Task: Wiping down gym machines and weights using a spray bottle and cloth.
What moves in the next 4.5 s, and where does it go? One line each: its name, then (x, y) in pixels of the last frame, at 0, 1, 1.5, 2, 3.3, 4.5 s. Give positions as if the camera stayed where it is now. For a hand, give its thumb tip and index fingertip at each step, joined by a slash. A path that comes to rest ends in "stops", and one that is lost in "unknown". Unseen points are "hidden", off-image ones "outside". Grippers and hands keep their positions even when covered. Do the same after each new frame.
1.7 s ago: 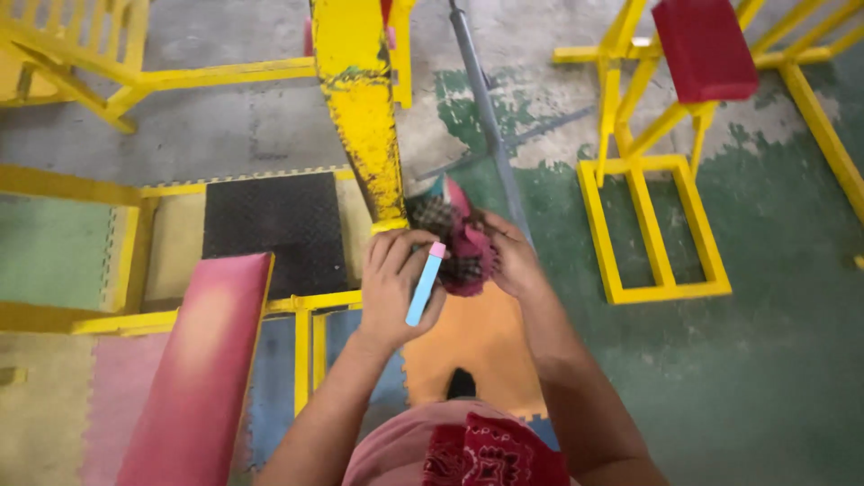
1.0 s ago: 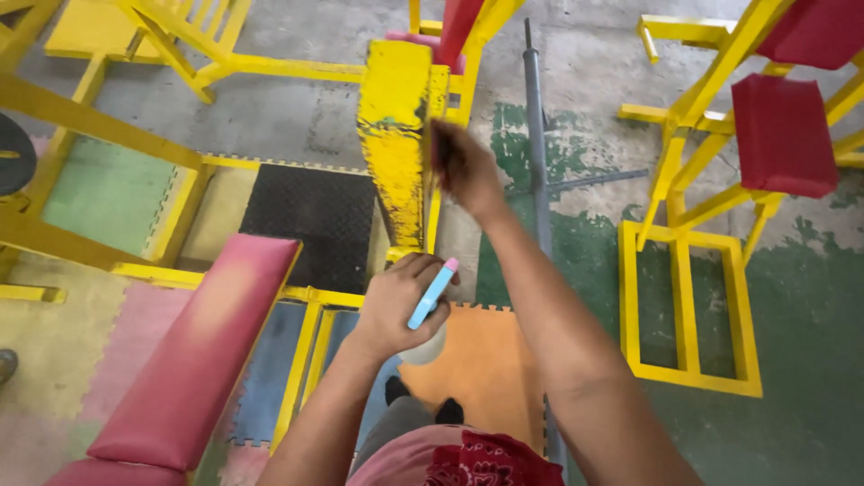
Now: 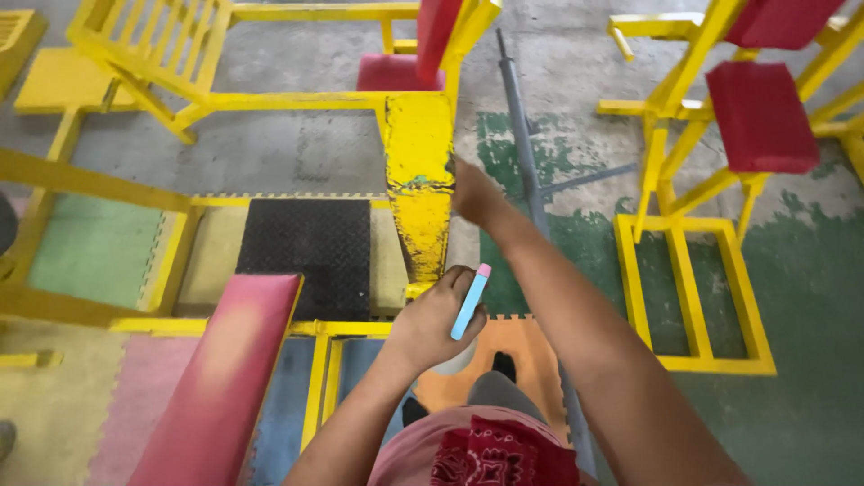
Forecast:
white spray bottle with blue and pink sprayer: (466, 313) (488, 299) (526, 243) (495, 185) (484, 174) (467, 98)
pink and black patterned cloth: (454, 182) (454, 195) (437, 106) (444, 125) (447, 133) (425, 145)
left hand: (483, 314)/(477, 286) (505, 301)/(491, 267) (535, 235)/(516, 206) (499, 171)/(476, 140) (486, 172)/(453, 143) (453, 95)/(443, 100)
right hand: (430, 182)/(428, 163) (472, 243)/(456, 210) (457, 128)/(429, 110) (464, 135)/(436, 135) (449, 145)/(435, 123) (445, 143)/(422, 144)

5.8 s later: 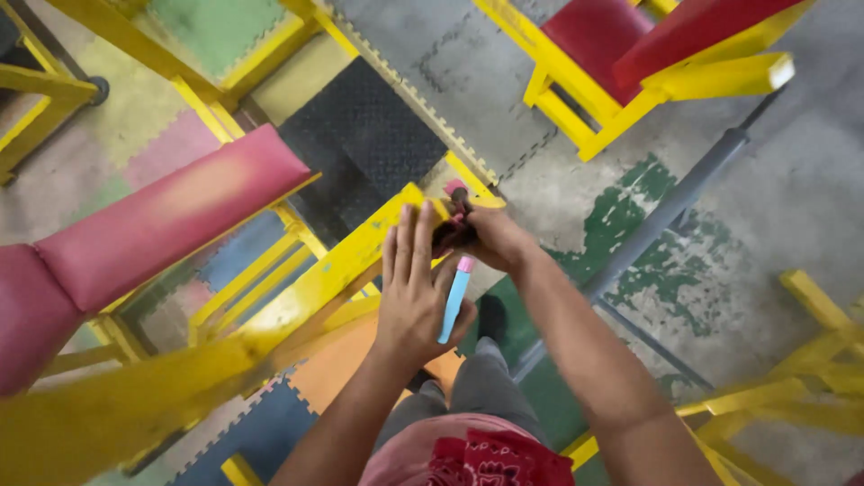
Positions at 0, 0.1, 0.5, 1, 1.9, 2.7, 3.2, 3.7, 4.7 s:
white spray bottle with blue and pink sprayer: (454, 304) (432, 323) (353, 327) (354, 328) (435, 264) (442, 215) (447, 199) (481, 174) (508, 197)
pink and black patterned cloth: (454, 220) (447, 225) (372, 207) (364, 188) (429, 192) (458, 191) (472, 191) (466, 182) (471, 213)
left hand: (466, 291)/(453, 249) (446, 320)/(439, 273) (371, 319)/(348, 268) (372, 330)/(357, 283) (446, 262)/(430, 214) (452, 208)/(412, 168) (456, 175)/(409, 167) (493, 153)/(450, 143) (518, 196)/(495, 183)
right hand: (458, 216)/(439, 213) (456, 220)/(434, 211) (420, 257)/(378, 214) (394, 175)/(381, 177) (431, 185)/(410, 183) (409, 194)/(402, 201) (436, 203)/(431, 211) (445, 177)/(433, 197) (481, 203)/(471, 210)

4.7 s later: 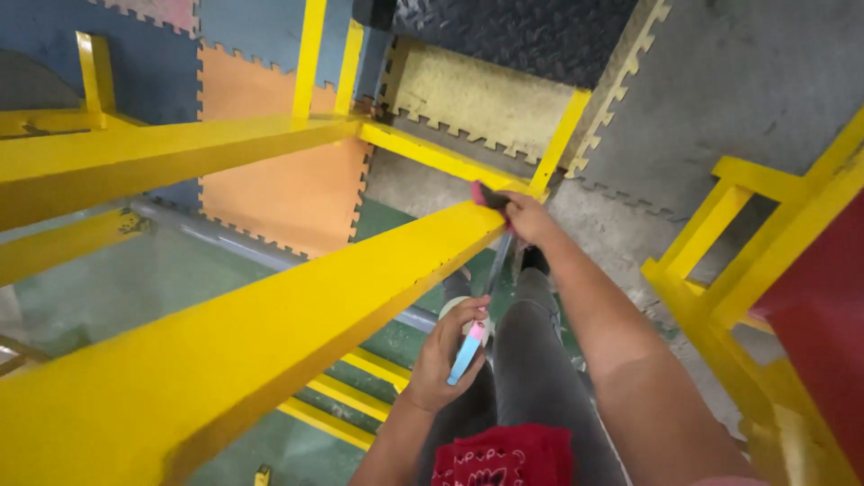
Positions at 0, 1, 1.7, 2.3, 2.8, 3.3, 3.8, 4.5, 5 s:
white spray bottle with blue and pink sprayer: (467, 344) (389, 431) outside outside outside outside outside outside outside
pink and black patterned cloth: (491, 200) (393, 288) outside outside outside outside outside outside hidden
left hand: (480, 351)/(481, 315) (405, 424)/(377, 384) outside outside outside outside outside outside unknown
right hand: (510, 208)/(496, 196) (417, 307)/(396, 262) outside outside outside outside/(762, 447) outside outside unknown

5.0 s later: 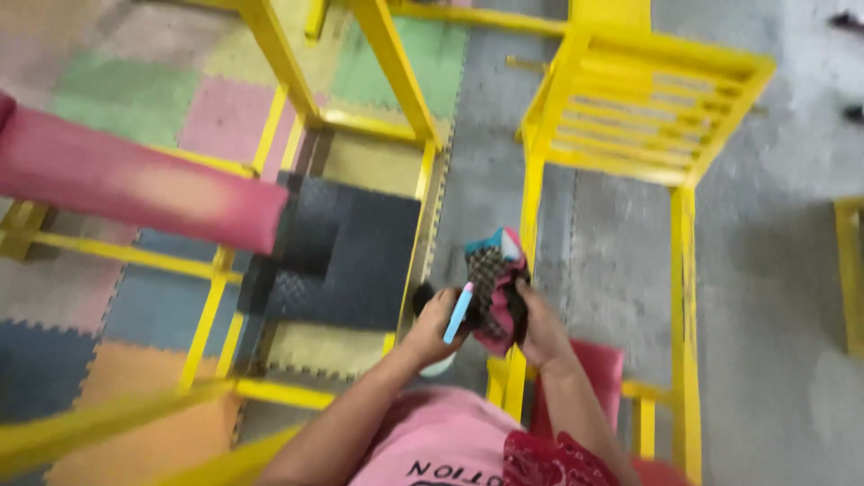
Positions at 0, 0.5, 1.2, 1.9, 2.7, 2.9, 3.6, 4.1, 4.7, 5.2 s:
white spray bottle with blue and pink sprayer: (452, 324) (451, 163) (443, 26) outside outside outside outside outside outside outside
pink and black patterned cloth: (495, 289) (502, 136) outside outside outside outside outside outside outside outside
left hand: (468, 325)/(465, 298) (459, 166)/(461, 140) (444, 6)/outside outside outside outside outside outside outside outside
right hand: (521, 281)/(501, 278) (524, 123)/(508, 124) outside outside outside outside outside outside outside outside

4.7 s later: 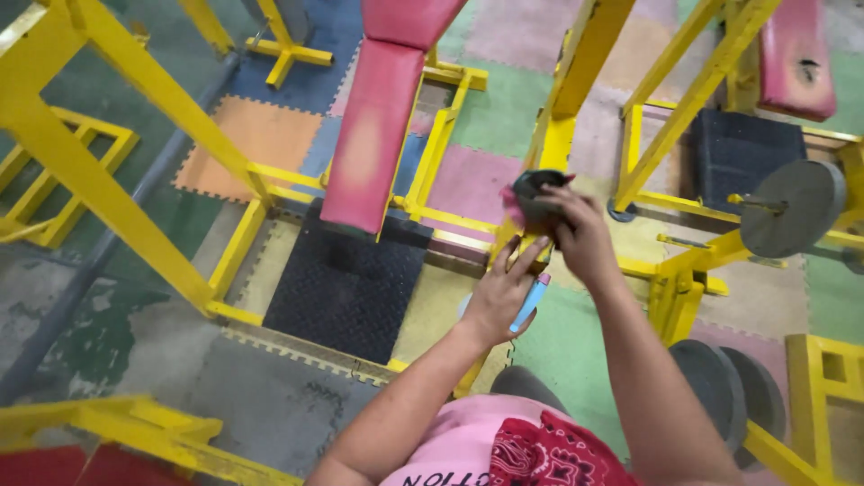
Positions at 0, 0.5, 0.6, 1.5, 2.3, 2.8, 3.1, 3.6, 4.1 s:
white spray bottle with blue and pink sprayer: (522, 306) (543, 307) (549, 304) (580, 314) (583, 321) (609, 289) (614, 234) (599, 218) (596, 216)
pink and black patterned cloth: (537, 200) (545, 128) (551, 128) (591, 140) (567, 208) (568, 134) (573, 136) (610, 142) (625, 46)
left hand: (532, 305)/(537, 278) (550, 300)/(549, 280) (557, 299)/(557, 277) (585, 297)/(577, 270) (592, 305)/(585, 289) (618, 280)/(595, 267) (619, 214)/(591, 199) (608, 194)/(584, 159) (608, 194)/(585, 157)
right hand: (559, 226)/(542, 202) (560, 136)/(554, 124) (564, 137)/(557, 125) (598, 164)/(588, 142) (574, 217)/(563, 204) (572, 140)/(567, 130) (587, 150)/(575, 135) (625, 132)/(611, 131) (610, 84)/(625, 38)

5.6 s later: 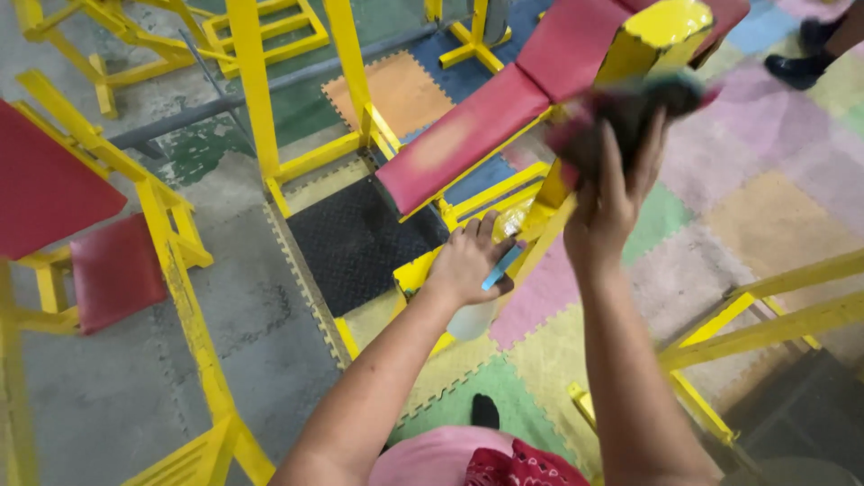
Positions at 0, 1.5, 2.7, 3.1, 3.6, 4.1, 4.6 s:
pink and black patterned cloth: (624, 121) (614, 168) (644, 24) (554, 171) (604, 223) (564, 201) (563, 226)
right hand: (596, 170)/(605, 129) (605, 175)/(592, 162) (600, 69)/(612, 25) (551, 207)/(539, 176) (624, 227)/(627, 208) (562, 211)/(592, 185) (578, 213)/(568, 200)

